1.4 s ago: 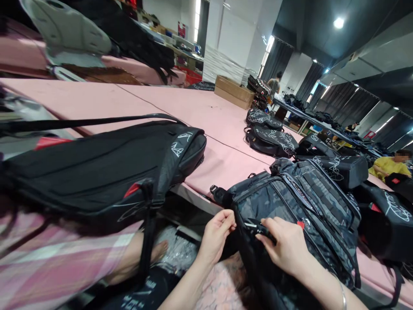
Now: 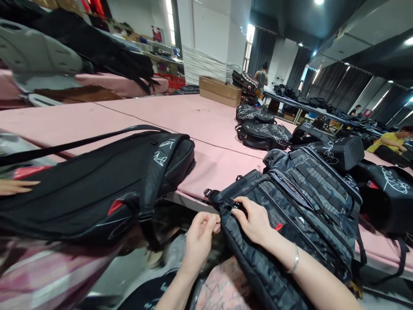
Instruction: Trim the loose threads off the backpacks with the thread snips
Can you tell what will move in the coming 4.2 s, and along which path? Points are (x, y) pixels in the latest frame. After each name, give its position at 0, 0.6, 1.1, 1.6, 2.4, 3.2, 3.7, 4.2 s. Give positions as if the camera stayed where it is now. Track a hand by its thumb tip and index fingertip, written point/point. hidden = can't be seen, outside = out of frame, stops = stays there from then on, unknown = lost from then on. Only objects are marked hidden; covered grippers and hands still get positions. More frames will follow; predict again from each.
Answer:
grey camouflage backpack: (294, 220) (297, 221) (303, 217) (291, 220) (297, 202) (288, 196) (285, 214) (276, 226)
red-handled thread snips: (239, 207) (241, 222) (245, 227) (363, 282) (336, 272) (336, 220) (350, 293) (351, 300)
left hand: (218, 216)/(215, 222) (214, 221)/(213, 227) (199, 223)/(196, 227) (240, 259)/(245, 231) (254, 251)/(262, 239) (286, 215)/(287, 212) (292, 291)/(296, 285) unknown
right hand: (235, 209)/(233, 201) (240, 227)/(242, 225) (246, 233)/(247, 231) (361, 287)/(356, 273) (330, 260)/(319, 256) (328, 213)/(319, 216) (339, 277)/(328, 281) (340, 288)/(341, 288)

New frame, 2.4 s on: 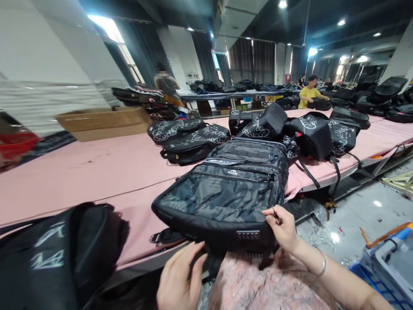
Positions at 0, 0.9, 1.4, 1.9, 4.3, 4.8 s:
grey camouflage backpack: (229, 189) (226, 188) (232, 204) (237, 217) (282, 155) (282, 155)
red-handled thread snips: (277, 217) (266, 181) (299, 219) (306, 222) hidden hidden
left hand: (204, 258)/(205, 244) (225, 206)/(229, 203) (255, 256)/(258, 248) unknown
right hand: (268, 213)/(264, 215) (257, 181)/(255, 187) (289, 216)/(286, 224) (297, 221)/(300, 219) unknown

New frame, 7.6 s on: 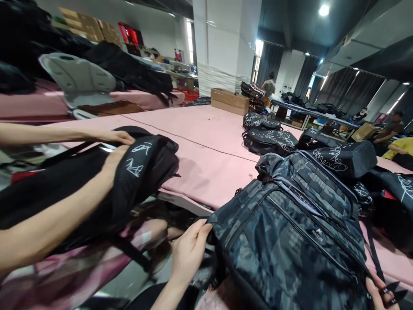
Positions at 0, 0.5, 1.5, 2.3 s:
grey camouflage backpack: (294, 228) (297, 235) (303, 240) (296, 229)
red-handled thread snips: (387, 295) (385, 303) hidden (237, 226)
left hand: (209, 224)/(211, 230) (236, 221)/(243, 215) (240, 235)/(246, 236) (217, 232)/(222, 234)
right hand: (368, 279)/(369, 272) (366, 289)/(365, 281) unknown

